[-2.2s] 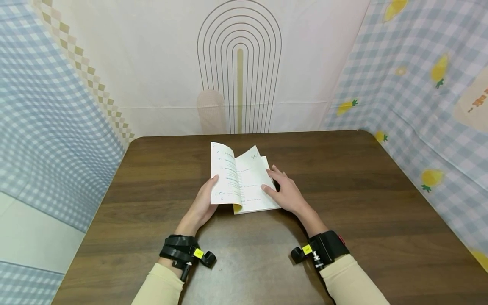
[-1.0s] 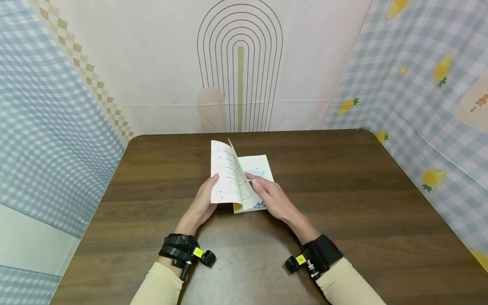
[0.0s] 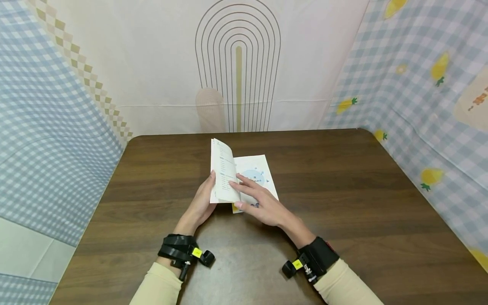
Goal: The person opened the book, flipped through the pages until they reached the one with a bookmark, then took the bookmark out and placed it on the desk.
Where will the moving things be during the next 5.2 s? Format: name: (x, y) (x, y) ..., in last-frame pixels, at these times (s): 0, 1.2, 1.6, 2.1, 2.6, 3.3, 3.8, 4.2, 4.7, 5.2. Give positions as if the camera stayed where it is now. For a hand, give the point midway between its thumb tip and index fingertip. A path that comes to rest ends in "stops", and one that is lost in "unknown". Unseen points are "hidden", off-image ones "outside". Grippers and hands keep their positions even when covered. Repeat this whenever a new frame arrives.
right hand: (235, 193) (234, 194) (243, 185) (258, 175) (268, 172) (267, 178) (268, 178) unknown

